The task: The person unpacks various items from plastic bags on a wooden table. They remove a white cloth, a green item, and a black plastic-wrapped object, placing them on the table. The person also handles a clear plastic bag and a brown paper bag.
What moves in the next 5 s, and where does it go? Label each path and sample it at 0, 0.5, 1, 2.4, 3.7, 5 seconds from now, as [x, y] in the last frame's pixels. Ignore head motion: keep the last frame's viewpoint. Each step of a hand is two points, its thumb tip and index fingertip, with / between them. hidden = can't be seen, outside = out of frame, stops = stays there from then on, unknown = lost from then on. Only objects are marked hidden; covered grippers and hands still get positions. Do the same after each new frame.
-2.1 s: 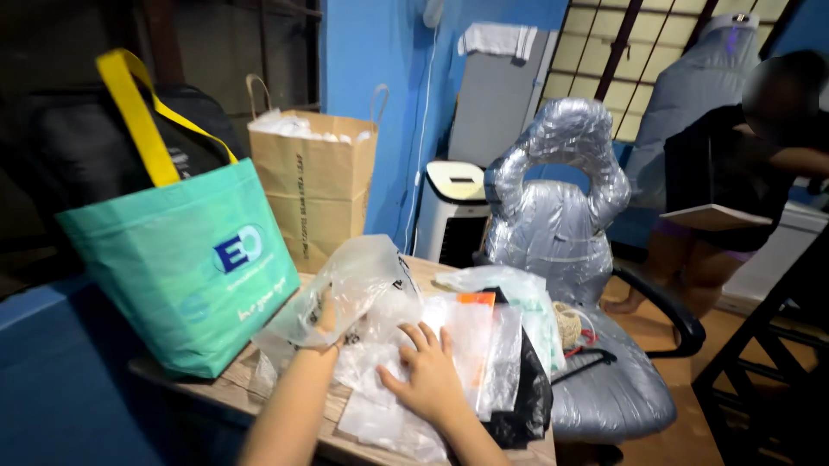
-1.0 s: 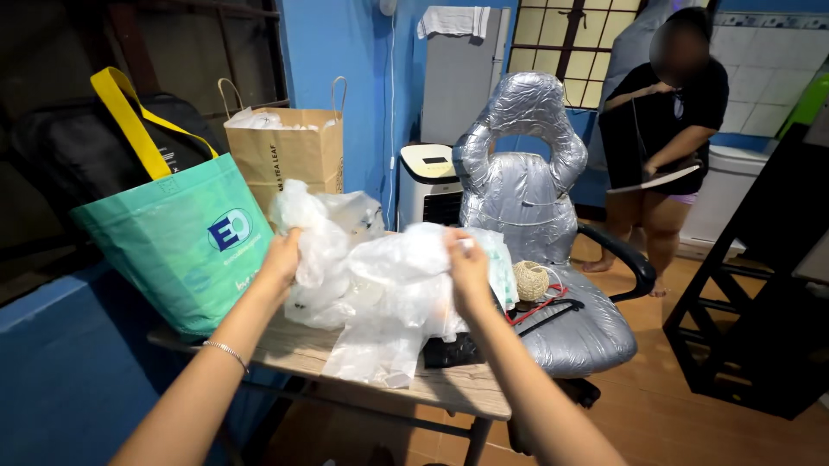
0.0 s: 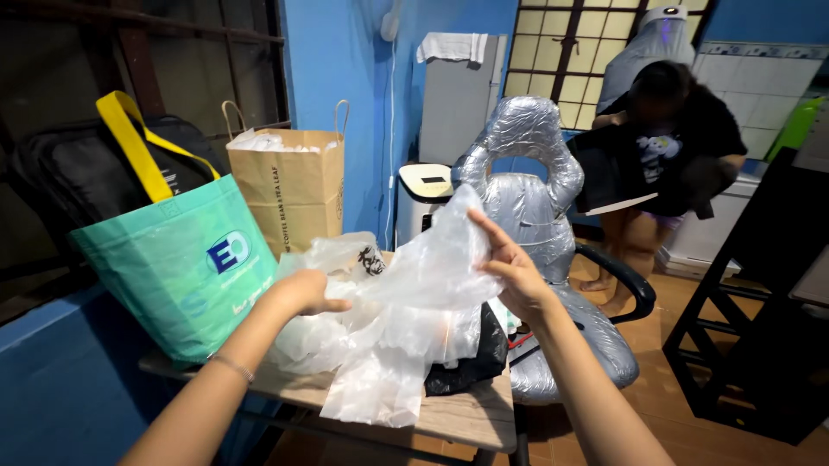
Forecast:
translucent white plastic bag: [414, 274] [435, 258] [433, 332] [382, 296] [374, 310] [411, 308]
left hand: [353, 301]/[328, 293] [391, 234]/[393, 229] [327, 183]/[343, 196] [276, 204]/[276, 192] [403, 217]/[406, 211] [331, 255]/[339, 265]
right hand: [479, 271]/[469, 215] [523, 262]/[510, 223] [489, 241]/[485, 230] [477, 268]/[482, 272] [429, 262]/[430, 229] [465, 275]/[454, 272]

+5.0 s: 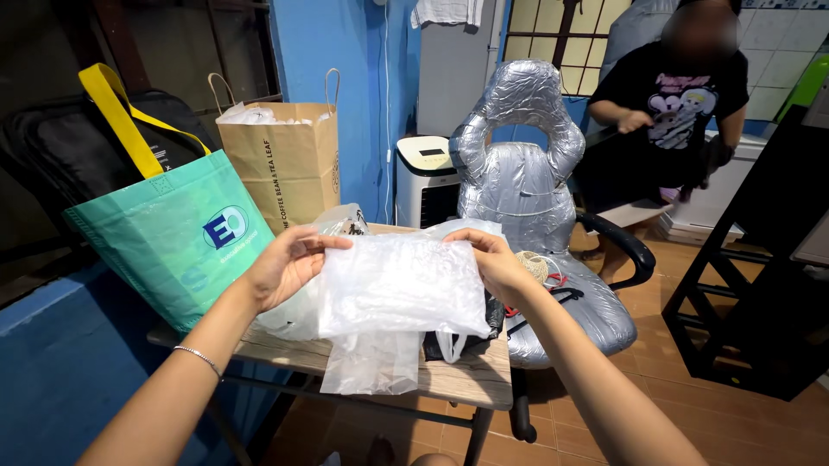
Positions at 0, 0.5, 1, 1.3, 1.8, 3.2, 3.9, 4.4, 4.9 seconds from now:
translucent white plastic bag: [402, 285] [381, 276] [397, 302] [406, 300] [390, 253] [391, 293] [385, 304] stops
translucent white plastic bag: hidden hidden hidden hidden hidden hidden [310, 259] [355, 208] [371, 208]
clear plastic bag with black print: [304, 291] [304, 291] [304, 291] [304, 291] [304, 291] [316, 257] [262, 272] [281, 292] [281, 292]
left hand: [317, 235]/[326, 244] [360, 235]/[372, 214] [410, 267]/[413, 231] [418, 292]/[426, 280] [378, 218]/[371, 220] [318, 290]/[332, 279] [275, 232]/[280, 220] [305, 193]/[276, 171] [300, 182]/[293, 168]
right hand: [455, 250]/[444, 247] [423, 274]/[427, 225] [407, 287]/[401, 264] [398, 247]/[409, 230] [451, 195]/[460, 172] [392, 301]/[407, 273] [328, 253]/[323, 253] [395, 210]/[378, 211] [442, 228]/[445, 214]

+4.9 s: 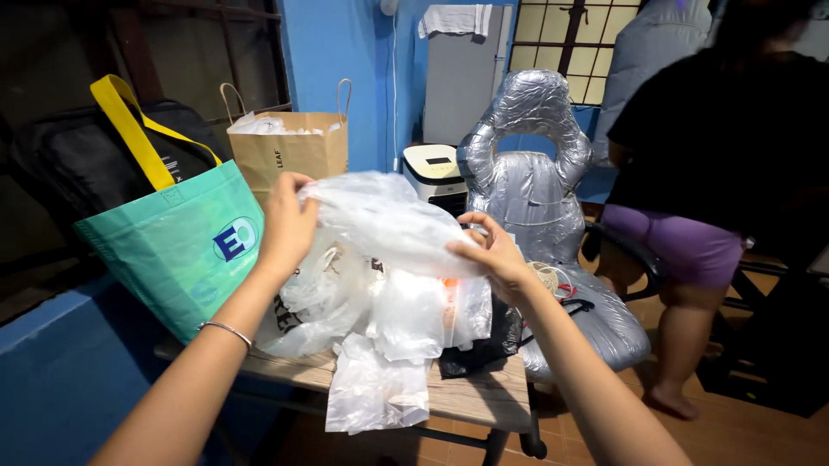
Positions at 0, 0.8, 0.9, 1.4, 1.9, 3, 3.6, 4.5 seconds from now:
translucent white plastic bag: [386, 223] [406, 271] [376, 253] [312, 401] [375, 327] [390, 311] [354, 290] [307, 329]
left hand: [314, 195]/[307, 182] [331, 215]/[339, 196] [283, 205]/[281, 183] [295, 306]/[293, 288] [251, 284]/[261, 266] [270, 259]/[284, 266] [321, 312]/[316, 269] [234, 196]/[246, 177]
right hand: [458, 242]/[461, 228] [469, 255]/[474, 246] [475, 285]/[470, 275] [362, 319]/[359, 307] [447, 233]/[433, 246] [412, 377]/[471, 310] [424, 295]/[425, 275] [345, 349]/[347, 309]

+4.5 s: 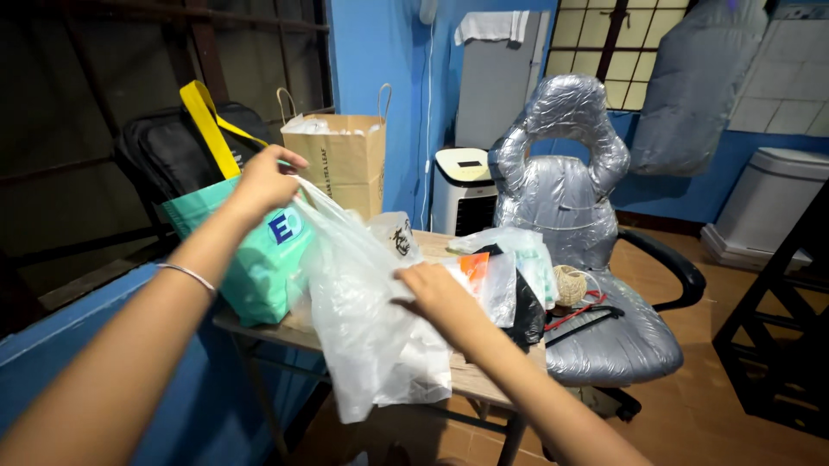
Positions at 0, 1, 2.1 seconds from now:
translucent white plastic bag: [352, 298] [306, 274] [349, 299]
left hand: [294, 182]/[304, 166] [233, 157]/[258, 152] [253, 166]/[239, 161]
right hand: [385, 315]/[389, 280] [422, 275]/[426, 270] [430, 258]/[409, 260]

